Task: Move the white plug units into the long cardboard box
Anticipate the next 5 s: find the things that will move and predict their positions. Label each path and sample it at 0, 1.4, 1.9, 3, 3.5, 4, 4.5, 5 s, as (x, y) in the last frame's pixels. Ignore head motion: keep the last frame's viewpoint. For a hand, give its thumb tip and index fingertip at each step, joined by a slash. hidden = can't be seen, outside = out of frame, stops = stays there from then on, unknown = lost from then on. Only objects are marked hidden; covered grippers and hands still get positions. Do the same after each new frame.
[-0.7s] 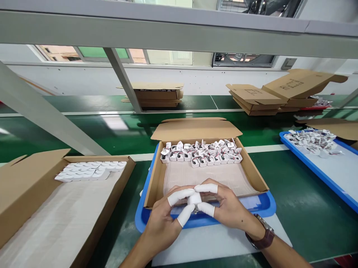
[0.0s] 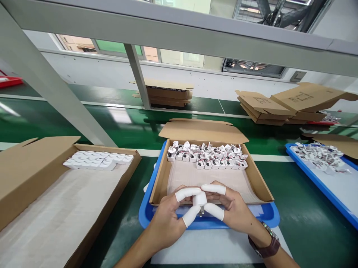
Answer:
white plug unit: (200, 199) (199, 197) (198, 196) (99, 174) (101, 171) (116, 166) stops
left hand: (198, 206)/(204, 193) (193, 199)/(204, 190) (202, 210)/(202, 190) (111, 175)/(106, 173) (103, 173)/(107, 168) (104, 186)/(109, 185) (188, 179)/(188, 174) (202, 169)/(200, 164)
right hand: (206, 209)/(202, 189) (210, 199)/(204, 184) (209, 200)/(203, 186) (208, 207)/(200, 193) (206, 209)/(200, 194) (205, 206)/(198, 197) (204, 208)/(201, 212) (205, 209)/(200, 210)

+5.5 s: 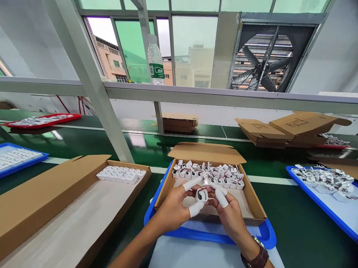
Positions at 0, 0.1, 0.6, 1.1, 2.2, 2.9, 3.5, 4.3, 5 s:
white plug unit: (202, 195) (201, 199) (193, 199) (190, 200) (190, 200) (194, 200) stops
left hand: (202, 203)/(203, 179) (200, 206)/(205, 184) (191, 207)/(200, 192) (191, 203)/(196, 197) (191, 204)/(195, 194) (193, 208)/(201, 201) (193, 207)/(201, 197) (194, 213)/(200, 200) (194, 210)/(199, 198)
right hand: (216, 191)/(207, 185) (213, 193)/(207, 184) (203, 207)/(199, 195) (201, 212)/(196, 200) (200, 212)/(194, 198) (198, 213)/(197, 194) (197, 212)/(195, 200) stops

